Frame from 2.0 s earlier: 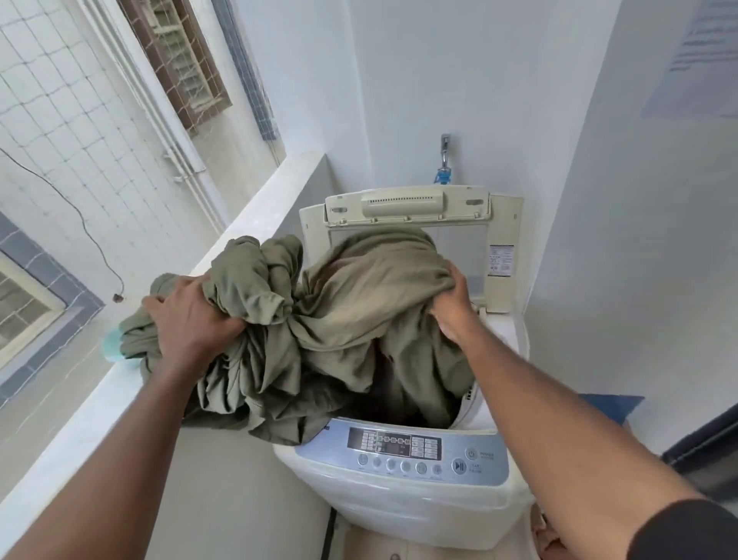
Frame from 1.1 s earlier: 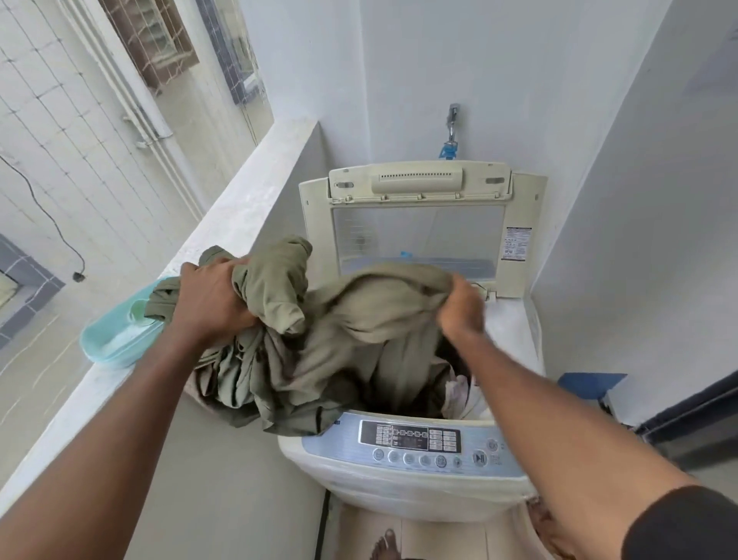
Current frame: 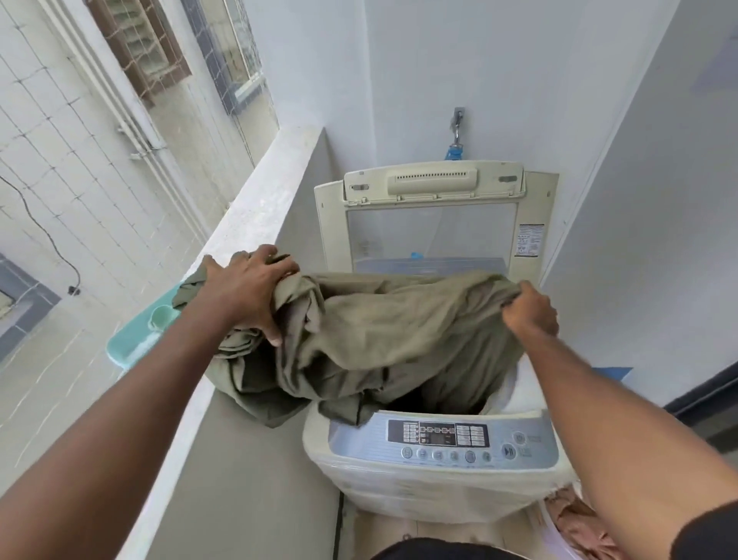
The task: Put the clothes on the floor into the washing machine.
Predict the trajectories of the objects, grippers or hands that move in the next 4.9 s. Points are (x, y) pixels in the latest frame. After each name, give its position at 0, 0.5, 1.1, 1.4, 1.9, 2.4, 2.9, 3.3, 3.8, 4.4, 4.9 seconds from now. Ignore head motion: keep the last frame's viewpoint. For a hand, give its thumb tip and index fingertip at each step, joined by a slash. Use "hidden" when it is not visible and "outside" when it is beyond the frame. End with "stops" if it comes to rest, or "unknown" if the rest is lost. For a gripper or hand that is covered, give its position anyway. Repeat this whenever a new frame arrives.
olive green cloth: (363, 341) (313, 347) (411, 314) (390, 345) (416, 329) (424, 363) (427, 361) (425, 376) (425, 376) (425, 376) hidden
left hand: (280, 354)/(297, 273) (267, 284)/(285, 264) (339, 283)/(330, 248) (360, 275)/(344, 254) (378, 313)/(366, 296) (407, 394)/(407, 372) (412, 375)/(416, 367) (464, 349)/(463, 352) (627, 400)/(615, 403) (656, 495)/(665, 505) (600, 497)/(597, 503)
right hand: (510, 306)/(514, 294) (360, 389)/(361, 316) (473, 302)/(476, 280) (408, 357)/(412, 293) (452, 281)/(441, 262) (467, 389)/(448, 372) (432, 394)/(420, 378) (496, 351)/(490, 354) (696, 440)/(686, 436) (718, 529)/(714, 530) (637, 519)/(629, 518)

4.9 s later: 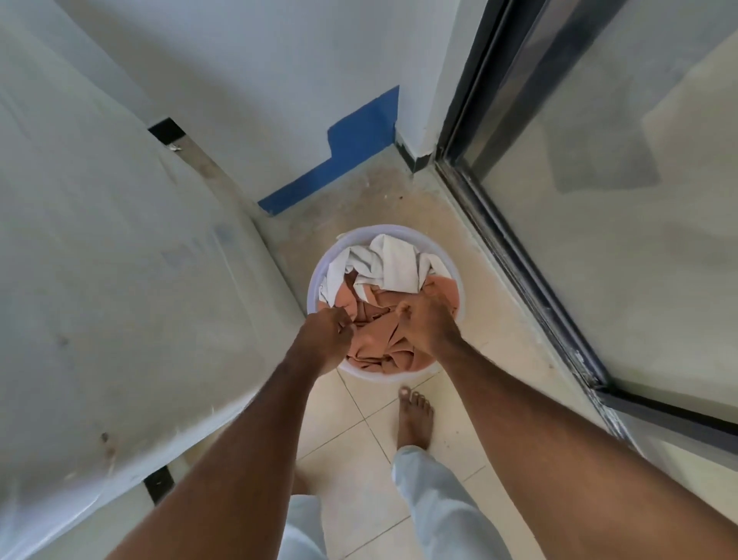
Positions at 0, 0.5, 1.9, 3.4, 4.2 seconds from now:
orange and white cloth: (383, 312) (383, 308) (401, 304) hidden hidden
left hand: (347, 325)/(349, 331) (357, 302)/(362, 306) (384, 342)/(381, 300) unknown
right hand: (406, 313)/(398, 314) (390, 271)/(411, 265) (456, 293)/(440, 274) (632, 92)/outside unknown

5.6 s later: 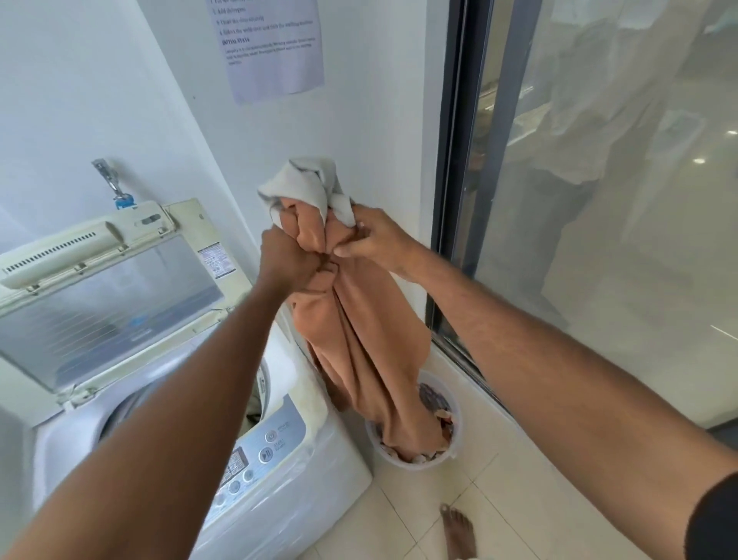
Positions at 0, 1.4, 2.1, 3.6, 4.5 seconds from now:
orange and white cloth: (352, 312) (207, 280) outside (68, 449) (84, 463)
right hand: (336, 252)/(335, 229) (293, 348)/(304, 273) (85, 335)/(81, 338) (153, 364)/(165, 371) (160, 390)/(158, 369)

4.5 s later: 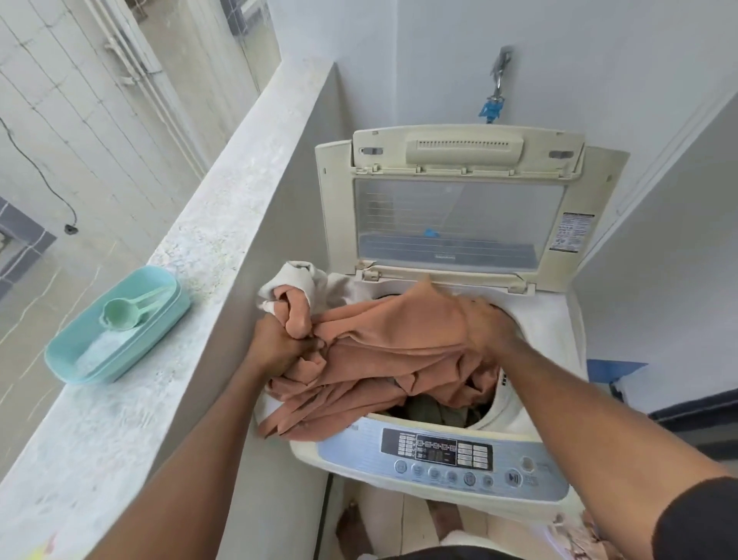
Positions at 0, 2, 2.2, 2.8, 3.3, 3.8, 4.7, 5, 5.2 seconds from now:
orange and white cloth: (375, 352) (388, 357) (404, 353) (418, 350) (418, 351) (420, 359) (427, 361) (421, 358) (421, 358)
left hand: (317, 346)/(301, 339) (323, 402)/(313, 353) (318, 396)/(312, 354) (345, 376)/(333, 354) (402, 395)/(393, 347) (404, 402)/(399, 357) (411, 369)/(409, 352) (463, 353)/(461, 351) (528, 378)/(523, 383)
right hand: (449, 330)/(450, 305) (414, 358)/(410, 349) (334, 409)/(330, 338) (464, 315)/(473, 300) (451, 348)/(451, 311) (437, 378)/(429, 329) (436, 353)/(428, 331) (490, 339)/(486, 330) (576, 380)/(569, 385)

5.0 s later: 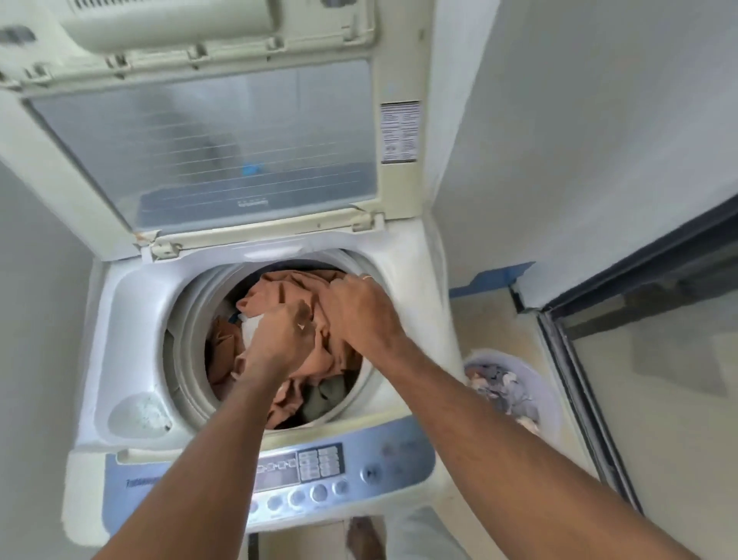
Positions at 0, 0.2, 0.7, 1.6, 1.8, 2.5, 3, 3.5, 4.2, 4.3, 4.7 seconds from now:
purple and peach patterned sheet: (503, 393) (503, 393) (503, 393) (503, 393) (503, 393) (488, 411) (508, 417) (612, 447) (713, 473) (720, 480) outside
left hand: (309, 324)/(308, 322) (377, 342)/(370, 350) (570, 483)/(565, 495) (519, 464)/(516, 466) (500, 446)/(498, 450) (473, 417)/(472, 418) (493, 433)/(491, 433) (581, 441)/(569, 404) (606, 384)/(620, 376) (586, 387)/(578, 388) outside
right hand: (328, 302)/(323, 291) (427, 330)/(422, 338) (624, 495)/(622, 498) (566, 467)/(565, 470) (534, 441)/(534, 443) (484, 392)/(478, 380) (547, 420)/(545, 419) (637, 384)/(633, 382) outside outside outside

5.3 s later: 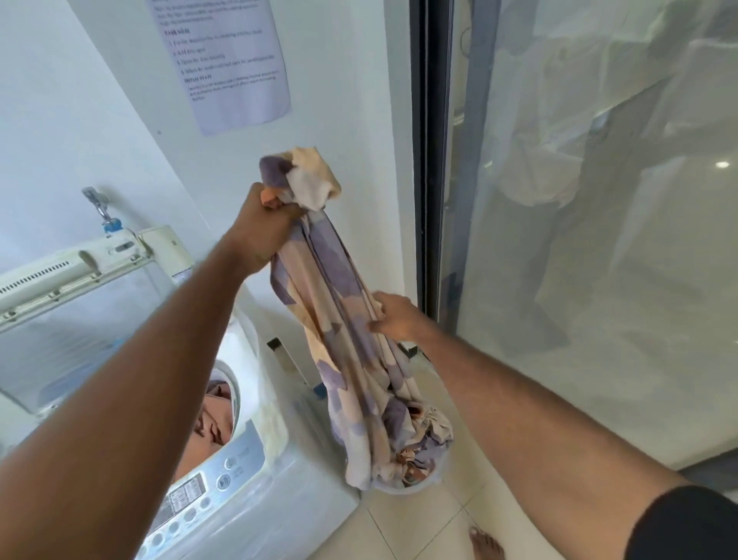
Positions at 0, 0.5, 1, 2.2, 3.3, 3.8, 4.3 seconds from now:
purple and peach patterned sheet: (348, 335) (345, 345) (361, 336) (354, 357) (322, 334) (330, 352) (284, 300)
left hand: (305, 209)/(312, 203) (317, 270)/(301, 256) (296, 226)/(300, 218) (246, 304)/(242, 290) (232, 280)/(210, 255) (282, 272)/(273, 265) (206, 220)/(193, 209)
right hand: (366, 331)/(368, 306) (362, 206)/(371, 233) (354, 253)/(366, 237) (352, 289)/(349, 292) (360, 282)/(351, 284) (292, 284)/(277, 263) (344, 323)/(351, 317)

